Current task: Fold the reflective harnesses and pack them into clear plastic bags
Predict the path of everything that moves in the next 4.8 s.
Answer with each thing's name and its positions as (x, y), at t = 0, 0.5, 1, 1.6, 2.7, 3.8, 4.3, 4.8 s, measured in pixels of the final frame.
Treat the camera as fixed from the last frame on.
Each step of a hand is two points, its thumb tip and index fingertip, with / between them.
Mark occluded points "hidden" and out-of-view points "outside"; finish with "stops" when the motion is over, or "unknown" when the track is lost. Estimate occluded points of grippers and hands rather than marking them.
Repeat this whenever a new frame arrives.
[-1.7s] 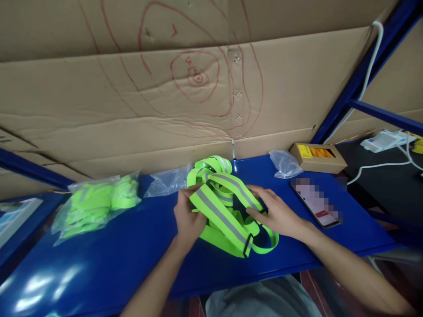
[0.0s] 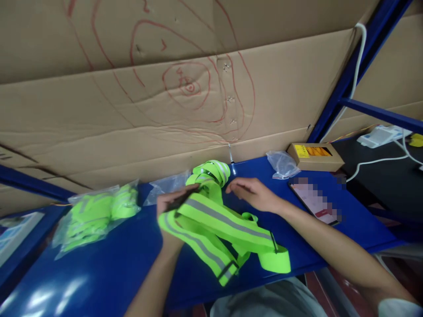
neon green reflective harness: (221, 231) (189, 242) (191, 215) (222, 195) (231, 237) (224, 240) (232, 240) (239, 237)
right hand: (231, 186)/(226, 193) (222, 214)/(219, 213) (244, 185)/(241, 186) (211, 211)/(212, 184) (255, 252)/(249, 245) (223, 233)/(202, 224) (215, 220)/(212, 222) (217, 218)/(216, 220)

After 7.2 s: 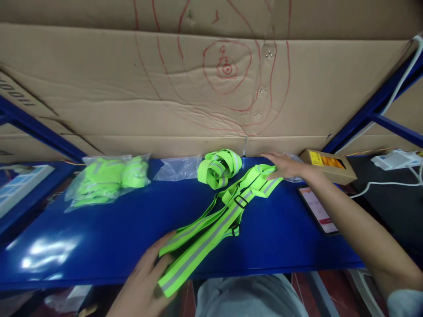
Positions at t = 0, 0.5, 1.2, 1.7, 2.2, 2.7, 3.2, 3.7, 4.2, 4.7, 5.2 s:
neon green reflective harness: (226, 214) (223, 217) (237, 207) (230, 207) (229, 211) (235, 214) (240, 214) (241, 212) (242, 213) (242, 211) (247, 214)
left hand: (175, 278)/(178, 259) (181, 284)/(184, 265) (213, 279)/(219, 253) (210, 274)/(208, 251) (215, 271)/(208, 251) (204, 281)/(209, 250) (219, 283)/(227, 260) (221, 283)/(227, 267) (222, 266)/(221, 252) (222, 265)/(224, 252) (230, 284)/(232, 261)
right hand: (267, 177)/(260, 155) (246, 196)/(236, 188) (251, 253)/(222, 218) (228, 256)/(206, 228) (220, 273)/(205, 248) (246, 258)/(228, 252) (238, 298)/(235, 261) (244, 286)/(231, 263) (239, 266)/(228, 252) (230, 291)/(230, 258) (252, 276)/(239, 263)

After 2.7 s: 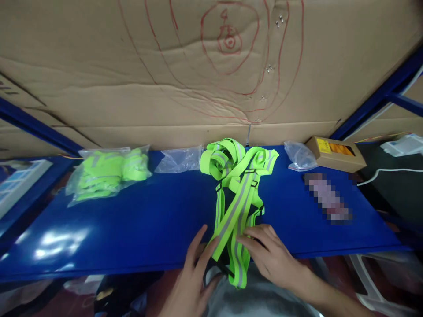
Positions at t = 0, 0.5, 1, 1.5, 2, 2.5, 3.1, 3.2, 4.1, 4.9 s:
neon green reflective harness: (241, 204) (245, 204) (246, 202) (248, 203) (248, 201) (252, 204) (256, 206) (256, 207) (267, 189) (265, 186)
left hand: (212, 268)/(217, 239) (227, 270)/(234, 249) (229, 270)/(235, 255) (230, 254)/(228, 241) (230, 253)/(231, 240) (238, 270)/(239, 249) (224, 259)/(241, 248) (228, 243)/(261, 241) (259, 201)/(269, 202) (264, 220)/(274, 222)
right hand: (254, 247)/(236, 241) (246, 283)/(243, 249) (253, 272)/(239, 251) (246, 254)/(235, 240) (238, 277)/(237, 246) (260, 263)/(246, 251) (272, 269)/(255, 262) (268, 270)/(262, 248) (297, 235)/(291, 222) (292, 230)/(285, 209)

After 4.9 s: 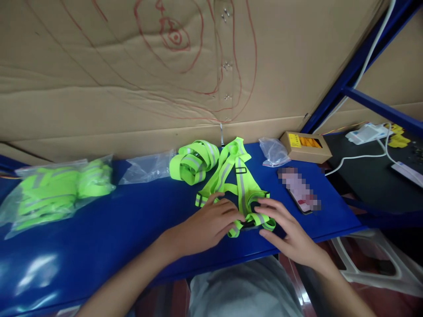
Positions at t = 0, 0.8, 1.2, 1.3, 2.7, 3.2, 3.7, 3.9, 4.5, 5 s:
neon green reflective harness: (235, 188) (235, 190) (234, 192) (234, 192) (236, 203) (234, 204) (234, 205) (236, 206) (233, 204) (231, 215)
left hand: (234, 224)/(244, 224) (228, 245)/(225, 224) (227, 243)/(220, 224) (228, 242)/(220, 224) (230, 262)/(224, 236) (236, 268)/(217, 231) (235, 263)/(228, 237) (238, 259)/(235, 243) (223, 253)/(231, 247) (218, 273)/(228, 267)
right hand: (262, 230)/(254, 210) (255, 232)/(248, 219) (254, 236)/(247, 224) (253, 234)/(247, 221) (251, 246)/(250, 240) (252, 258)/(250, 260) (245, 261)/(240, 262) (243, 260)/(238, 257) (243, 269)/(233, 252) (257, 240)/(248, 222)

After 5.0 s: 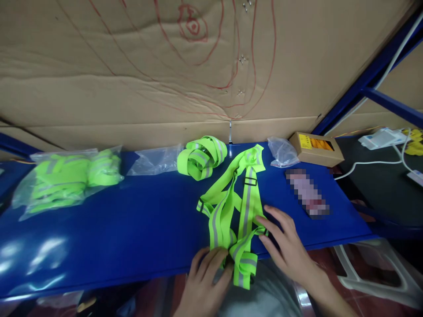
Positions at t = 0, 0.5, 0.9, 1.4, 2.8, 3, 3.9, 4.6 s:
neon green reflective harness: (237, 213) (222, 219) (211, 217) (208, 212) (217, 193) (218, 193) (216, 190) (219, 194)
right hand: (263, 240)/(255, 221) (247, 183)/(242, 164) (251, 156)/(248, 157) (221, 189)/(207, 172) (245, 166)/(251, 170) (246, 169)/(254, 171) (206, 221)/(193, 201) (224, 205)/(205, 206)

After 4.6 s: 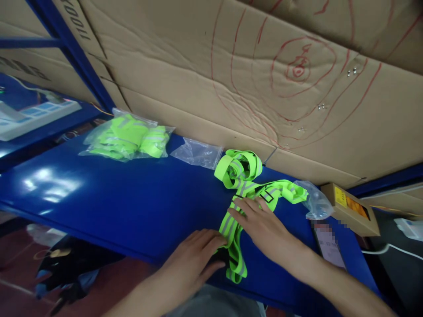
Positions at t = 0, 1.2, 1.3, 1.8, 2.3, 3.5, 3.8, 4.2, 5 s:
neon green reflective harness: (248, 211) (254, 219) (253, 221) (252, 226) (253, 218) (259, 220) (258, 234) (244, 231) (253, 208)
left hand: (220, 262)/(229, 247) (226, 261)/(230, 257) (225, 264)/(229, 259) (224, 275)/(229, 267) (229, 253)/(230, 237) (229, 284)/(255, 258) (237, 287)/(240, 295) (201, 279)/(199, 289) (204, 224)/(221, 213)
right hand: (249, 225)/(231, 216) (242, 280)/(236, 258) (230, 295)/(233, 263) (241, 282)/(238, 269) (240, 275)/(248, 243) (245, 313)/(227, 305) (255, 301)/(250, 271) (260, 236)/(244, 229) (280, 244)/(267, 226)

